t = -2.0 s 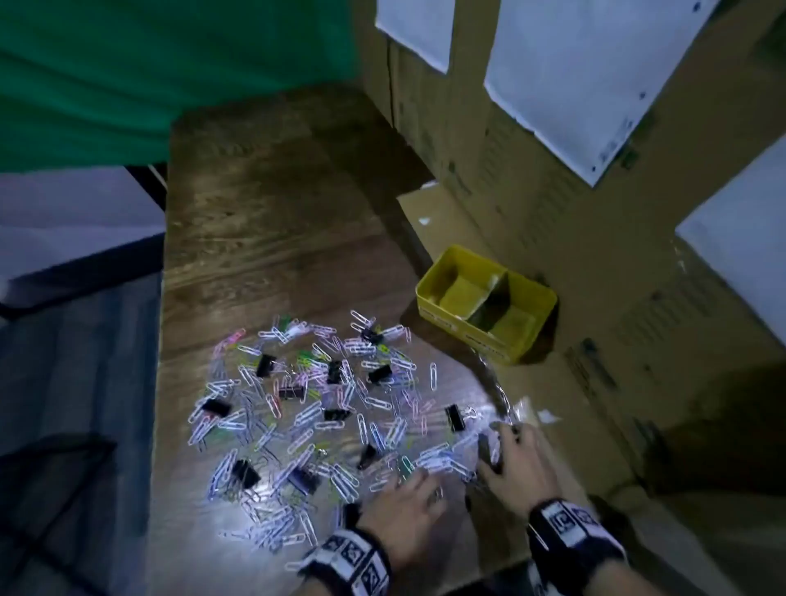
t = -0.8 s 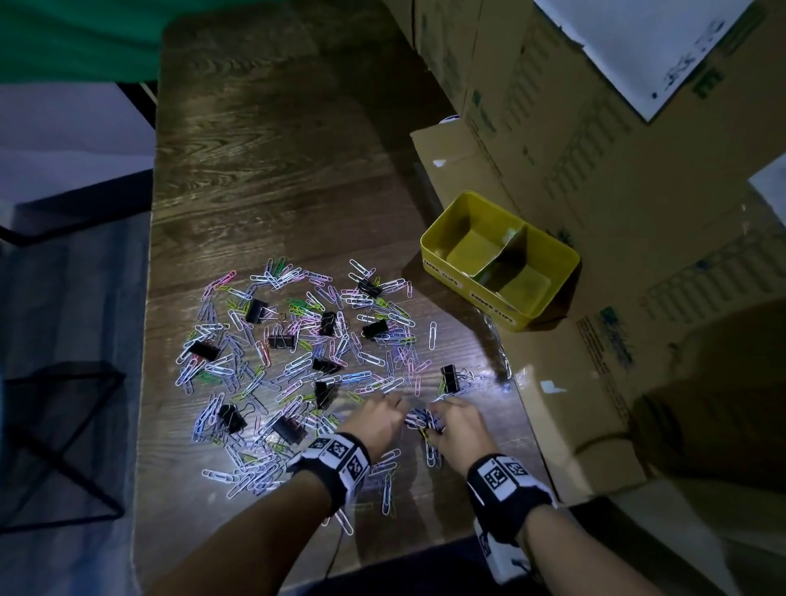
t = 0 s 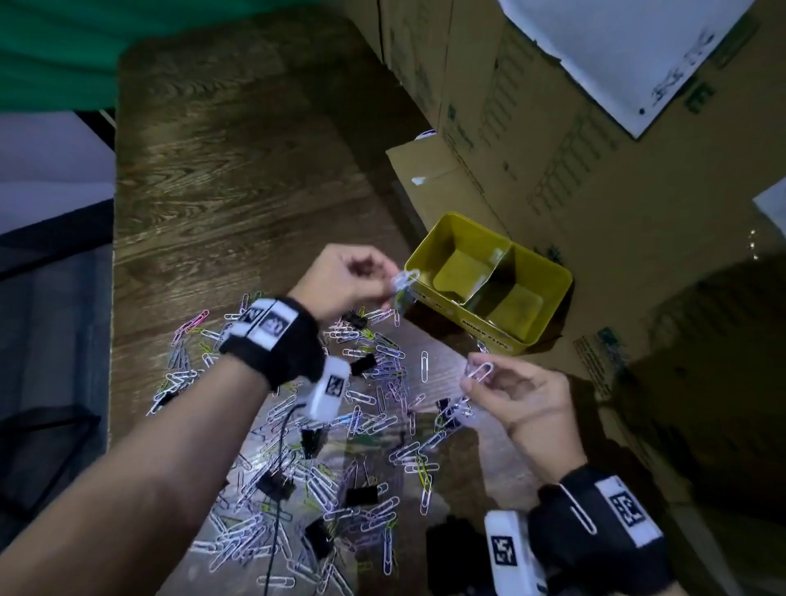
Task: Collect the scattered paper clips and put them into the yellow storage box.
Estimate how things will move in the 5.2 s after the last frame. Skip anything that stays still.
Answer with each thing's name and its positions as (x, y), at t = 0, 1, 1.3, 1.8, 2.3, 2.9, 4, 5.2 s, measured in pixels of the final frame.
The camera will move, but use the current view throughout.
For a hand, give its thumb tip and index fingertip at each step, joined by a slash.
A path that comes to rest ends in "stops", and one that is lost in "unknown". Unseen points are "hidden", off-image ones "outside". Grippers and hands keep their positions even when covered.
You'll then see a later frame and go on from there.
black binder clip: (446, 410) (446, 410) (449, 405) (469, 377) stops
bunch of paper clips: (404, 283) (445, 284) (455, 285) (455, 285) (455, 285) (455, 285) hidden hidden
bunch of paper clips: hidden hidden hidden hidden (416, 426) (410, 422) (463, 264) hidden
left hand: (396, 294)/(397, 286) (385, 400)/(401, 389) (351, 403)/(365, 387) (414, 401)/(427, 368) (411, 427)/(413, 381) (388, 415)/(402, 409) (463, 274)/(464, 269) (344, 507)/(354, 489)
right hand: (463, 389)/(466, 361) (429, 279)/(417, 269) (441, 421)/(432, 389) (465, 388)/(463, 370) (423, 454)/(441, 401) (453, 428)/(434, 422) (477, 279)/(477, 272) (401, 384)/(399, 378)

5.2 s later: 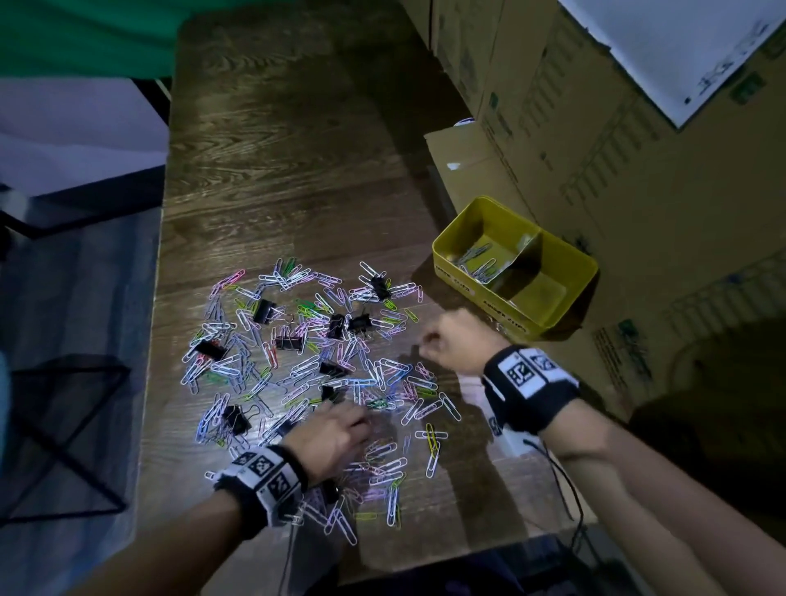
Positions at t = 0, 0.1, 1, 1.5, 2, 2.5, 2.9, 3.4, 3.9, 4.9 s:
bunch of paper clips: hidden hidden (394, 393) (395, 392) (397, 310) (477, 251) hidden hidden hidden hidden
bunch of paper clips: hidden hidden (407, 398) (416, 392) (438, 344) (495, 247) (470, 229) hidden hidden hidden
bunch of paper clips: hidden hidden hidden hidden hidden hidden hidden hidden (401, 416) (436, 268)
bunch of pink and white paper clips: hidden hidden hidden hidden hidden hidden hidden hidden (420, 423) (446, 339)
left hand: (356, 460)/(366, 445) (338, 445)/(353, 427) (379, 411)/(393, 399) (382, 396)/(385, 398) (392, 313)/(395, 306) (478, 257)/(482, 257) (423, 294)/(435, 296) (416, 419)/(419, 394) (395, 423)/(407, 401) (435, 284)/(436, 270)
right hand: (421, 350)/(419, 346) (425, 398)/(431, 381) (415, 417)/(411, 385) (419, 395)/(413, 373) (434, 342)/(437, 326) (490, 242)/(497, 226) (471, 234)/(470, 224) (421, 326)/(417, 306) (412, 441)/(413, 395) (444, 343)/(450, 325)

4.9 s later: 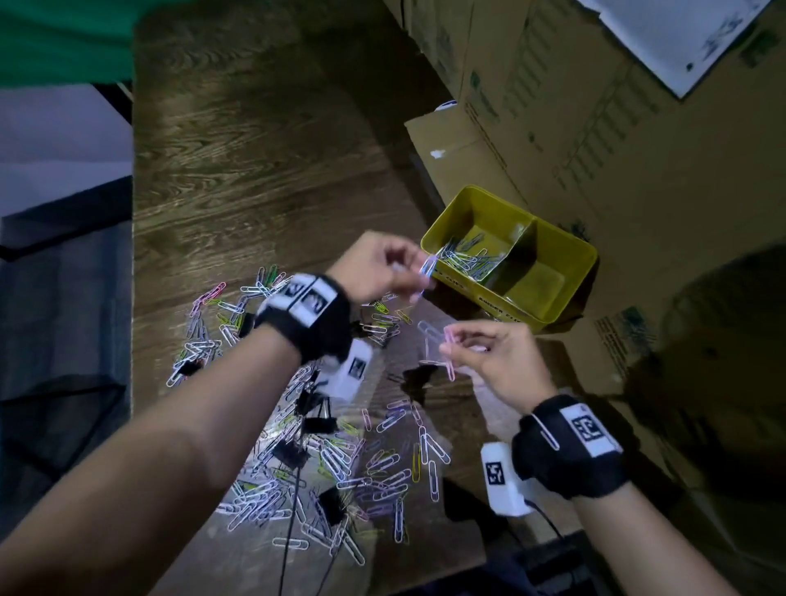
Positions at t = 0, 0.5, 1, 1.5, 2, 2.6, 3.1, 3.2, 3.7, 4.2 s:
black binder clip: (319, 425) (319, 425) (319, 425) (319, 425) (310, 393) stops
bunch of pink and white paper clips: (442, 347) (491, 226) hidden hidden hidden hidden hidden hidden hidden hidden
bunch of paper clips: hidden hidden hidden hidden hidden (378, 475) (371, 459) (361, 453) (348, 363) (479, 223)
bunch of paper clips: hidden hidden hidden hidden hidden (397, 472) (404, 457) (406, 453) (434, 390) (496, 266)
left hand: (426, 288)/(425, 273) (460, 246)/(474, 244) (378, 423)/(375, 422) (330, 503)/(347, 462) (313, 473)/(321, 450) (382, 510)/(376, 457) (364, 458)/(373, 448) (366, 458)/(371, 445) (358, 376)/(361, 368) (488, 233)/(486, 231)
right hand: (440, 350)/(445, 331) (490, 232)/(495, 214) (452, 248)/(449, 230) (395, 468)/(394, 465) (387, 502)/(384, 495) (387, 506)/(402, 443) (428, 460)/(395, 446) (423, 455)/(396, 444) (431, 401)/(424, 382) (491, 283)/(499, 257)

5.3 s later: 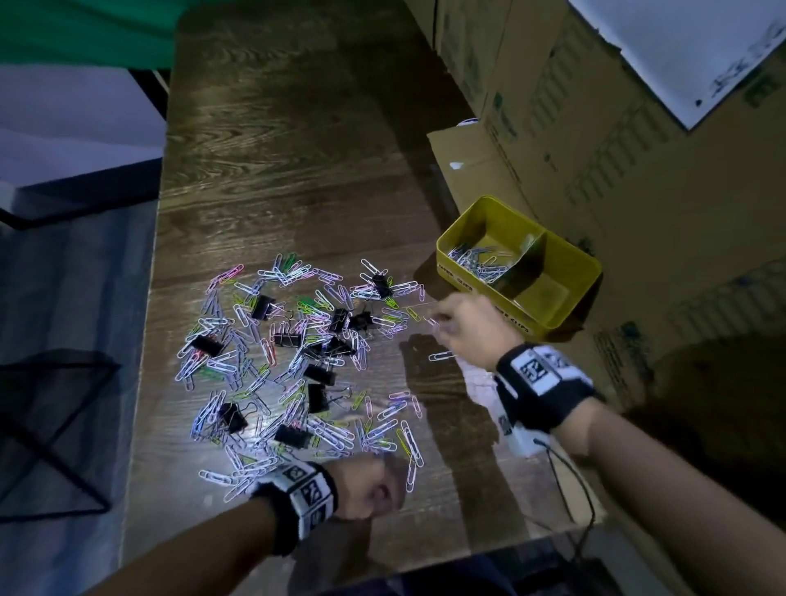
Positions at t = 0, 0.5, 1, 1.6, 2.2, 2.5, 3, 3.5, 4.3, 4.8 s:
bunch of paper clips: hidden (385, 412) (386, 423) (369, 413) (406, 302) (482, 228) hidden hidden hidden hidden
bunch of paper clips: hidden (410, 428) (401, 432) (394, 415) (434, 380) (473, 307) (480, 228) (463, 252) hidden hidden
bunch of paper clips: hidden hidden hidden hidden hidden hidden hidden hidden (344, 442) (365, 427)
left hand: (384, 497)/(392, 512) (382, 440)/(384, 390) (373, 429)/(389, 414) (363, 418)/(366, 413) (397, 322)/(399, 310) (472, 243)/(478, 235) (429, 265)/(450, 265) (312, 438)/(311, 442) (314, 498)/(311, 493) (355, 463)/(365, 430)
right hand: (436, 324)/(425, 312) (395, 457)/(407, 382) (404, 442)/(402, 421) (426, 423)/(414, 418) (432, 381)/(431, 370) (471, 316)/(470, 303) (485, 236)/(484, 231) (466, 258)/(456, 237) (395, 473)/(385, 447) (394, 469)/(390, 455)

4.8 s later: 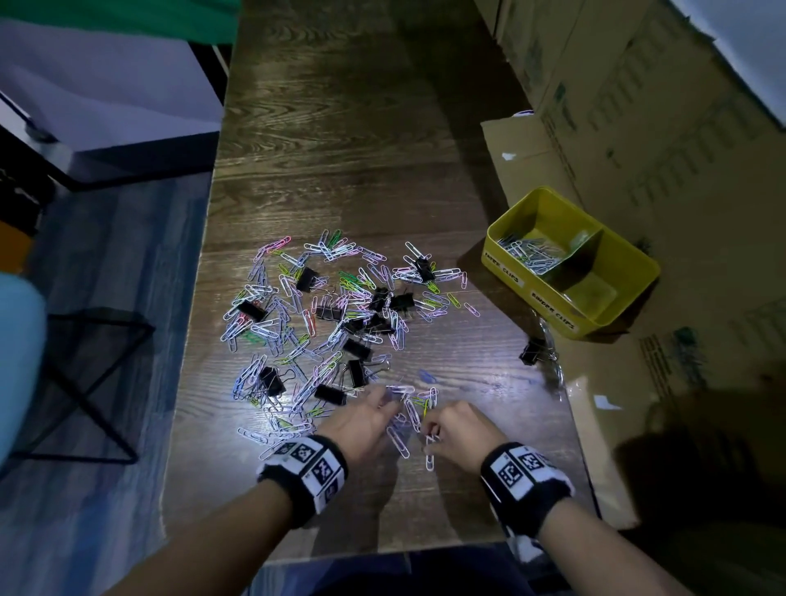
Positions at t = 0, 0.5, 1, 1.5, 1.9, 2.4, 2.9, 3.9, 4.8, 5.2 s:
yellow storage box: (570, 262) (570, 262) (570, 262) (570, 262) (570, 262) (548, 276) (542, 292) stops
bunch of paper clips: (399, 406) (403, 415) (398, 392) (437, 284) (538, 250) hidden hidden hidden hidden hidden
bunch of paper clips: (427, 421) (413, 417) (424, 398) (476, 350) (535, 290) (530, 235) hidden hidden hidden hidden
left hand: (387, 438)/(399, 408) (393, 421)/(406, 401) (392, 396)/(396, 386) (445, 293)/(448, 283) (528, 243)/(532, 238) (504, 297)/(501, 294) (418, 313)/(421, 310) (263, 378)/(273, 377) (357, 455)/(366, 414) (349, 428)/(376, 404)
right hand: (426, 448)/(422, 435) (408, 435)/(409, 390) (430, 404)/(418, 376) (478, 355)/(483, 319) (536, 297)/(552, 268) (533, 237)/(536, 225) (467, 263)/(462, 250) (332, 407)/(331, 396) (358, 460)/(381, 396) (384, 441)/(377, 418)

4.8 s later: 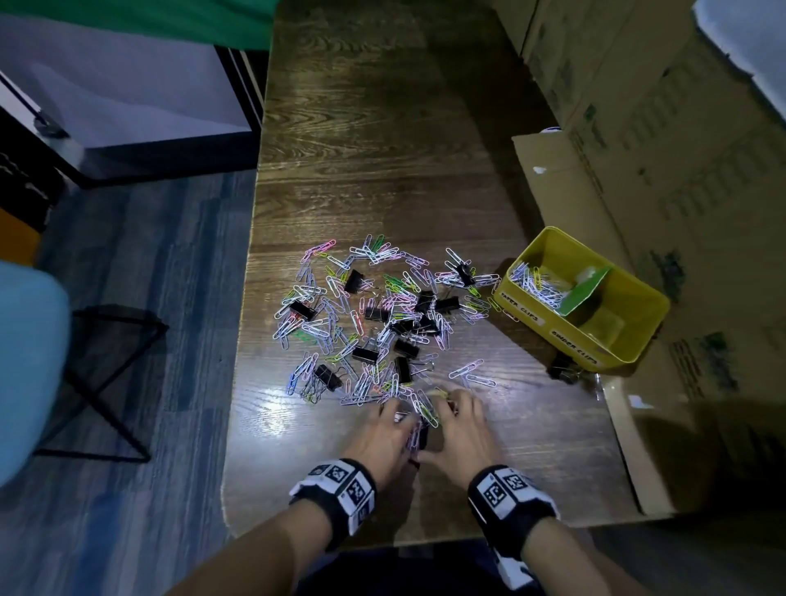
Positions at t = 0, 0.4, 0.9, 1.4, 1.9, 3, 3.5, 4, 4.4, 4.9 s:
bunch of paper clips: (409, 421) (420, 424) (418, 402) (493, 294) (545, 264) hidden hidden hidden hidden hidden
bunch of paper clips: (425, 415) (435, 415) (441, 402) (521, 344) (583, 251) hidden hidden hidden hidden hidden
bunch of paper clips: hidden hidden hidden hidden hidden (404, 390) (415, 405) (418, 406) (408, 405) (393, 364)
bunch of paper clips: hidden hidden hidden hidden hidden (439, 389) (439, 389) (436, 406) (431, 407) (444, 381)
left hand: (410, 448)/(417, 410) (403, 423)/(426, 401) (413, 406)/(425, 389) (484, 303)/(498, 285) (550, 270)/(548, 261) (391, 390)/(392, 367) (412, 424)/(411, 390) (417, 429)/(416, 383) (406, 417)/(415, 395) (396, 376)/(389, 359)
right hand: (413, 453)/(431, 393) (435, 435)/(427, 415) (448, 411)/(441, 408) (521, 348)/(521, 338) (590, 258)/(593, 251) (444, 402)/(454, 367) (470, 437)/(470, 441) (424, 425)/(440, 374) (440, 414)/(424, 391) (441, 393)/(440, 383)

